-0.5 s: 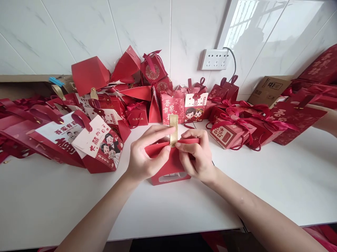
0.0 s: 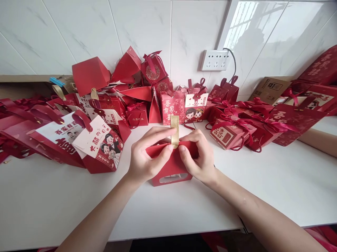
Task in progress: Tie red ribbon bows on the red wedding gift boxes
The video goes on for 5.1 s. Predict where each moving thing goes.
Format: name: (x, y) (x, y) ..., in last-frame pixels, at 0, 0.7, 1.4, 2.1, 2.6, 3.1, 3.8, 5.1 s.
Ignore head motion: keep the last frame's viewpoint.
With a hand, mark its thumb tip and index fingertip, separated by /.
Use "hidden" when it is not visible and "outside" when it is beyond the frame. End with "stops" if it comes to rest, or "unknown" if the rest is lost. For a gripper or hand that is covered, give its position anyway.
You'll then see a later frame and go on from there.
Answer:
left hand: (172, 144)/(179, 131) (173, 143)/(172, 147) (171, 145)/(173, 146) (170, 144)/(171, 148) (172, 142)/(174, 148) (173, 142)/(173, 142) (169, 144)/(178, 141) (170, 143)/(178, 139)
right hand: (181, 145)/(181, 146) (181, 143)/(186, 149) (181, 143)/(187, 150) (180, 143)/(186, 150) (180, 143)/(183, 148) (179, 144)/(179, 146) (179, 143)/(179, 148) (180, 144)/(181, 150)

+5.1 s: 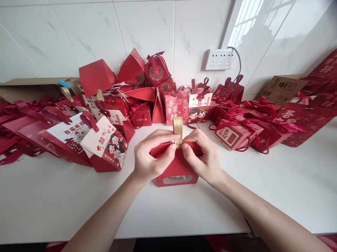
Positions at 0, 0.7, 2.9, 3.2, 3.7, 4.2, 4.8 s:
plain red gift box with window and gold loop: (176, 165) (176, 164) (191, 142) (178, 144) (180, 156) (178, 152) (177, 150)
left hand: (174, 144)/(183, 139) (175, 144)/(182, 140) (161, 141)/(166, 131) (173, 140)/(167, 128) (172, 140)/(174, 132) (168, 138)/(169, 131) (167, 138)/(167, 131)

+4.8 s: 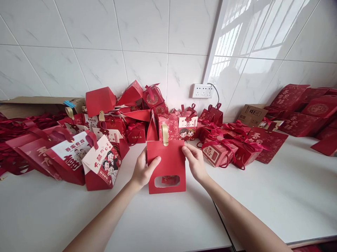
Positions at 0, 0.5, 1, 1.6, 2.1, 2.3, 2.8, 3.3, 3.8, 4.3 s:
plain red gift box with window and gold loop: (167, 167) (166, 167) (176, 136) (177, 149) (177, 149) (178, 149) (171, 145) (167, 148) (172, 153) (181, 161)
left hand: (159, 156)/(159, 150) (159, 156)/(159, 151) (169, 164)/(157, 140) (162, 165)/(153, 141) (162, 166)/(154, 143) (162, 166)/(154, 144) (167, 164)/(152, 141) (163, 159)/(150, 140) (156, 146)/(161, 155) (160, 154)/(158, 167)
right hand: (184, 146)/(180, 155) (183, 148)/(182, 157) (198, 138)/(199, 136) (196, 147)/(197, 141) (196, 145)/(198, 141) (196, 145)/(196, 141) (185, 146)/(183, 145) (182, 146)/(180, 146) (192, 138)/(192, 149) (193, 138)/(189, 149)

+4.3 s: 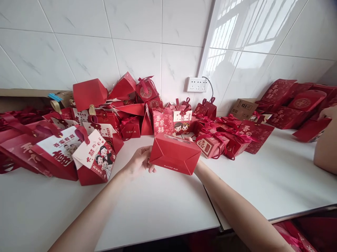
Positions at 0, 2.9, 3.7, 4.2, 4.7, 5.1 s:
red and cream cartoon couple gift box with gold loop: hidden (127, 148) (127, 148) (127, 148) (140, 149) (157, 160)
left hand: (153, 147)/(152, 160) (166, 172)/(169, 174) (165, 174)/(170, 174) (151, 157)/(155, 155) (133, 141)/(133, 140) (156, 147)/(156, 144)

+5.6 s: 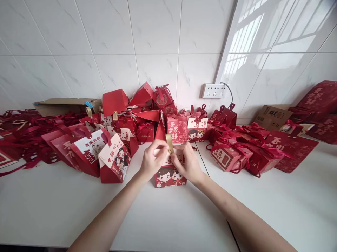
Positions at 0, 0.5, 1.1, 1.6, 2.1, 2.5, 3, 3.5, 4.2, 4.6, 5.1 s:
left hand: (167, 146)/(167, 147) (170, 151)/(174, 144) (169, 152)/(174, 143) (169, 152)/(174, 143) (169, 152)/(174, 143) (171, 152)/(175, 144) (172, 152)/(168, 137) (173, 153)/(171, 154) (173, 154)/(171, 154) (172, 152)/(173, 152) (171, 154)/(178, 149)

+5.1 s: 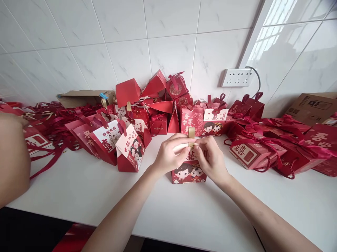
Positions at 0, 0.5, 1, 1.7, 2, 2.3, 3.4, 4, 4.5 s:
red and cream cartoon couple gift box with gold loop: (189, 164) (189, 164) (205, 145) (204, 144) (196, 142) (198, 141) (204, 154) (205, 145) (189, 145)
left hand: (188, 147)/(196, 141) (188, 146)/(195, 142) (196, 161)/(187, 136) (190, 160)/(183, 135) (178, 137)/(182, 142) (183, 140)/(185, 141) (187, 171)/(189, 154) (198, 164)/(183, 135) (168, 133)/(176, 137)
right hand: (196, 146)/(194, 147) (195, 145)/(194, 147) (231, 131)/(231, 133) (224, 132)/(224, 127) (218, 133)/(212, 136) (218, 134)/(219, 142) (234, 137)/(229, 146) (211, 140)/(209, 135) (210, 136)/(206, 139)

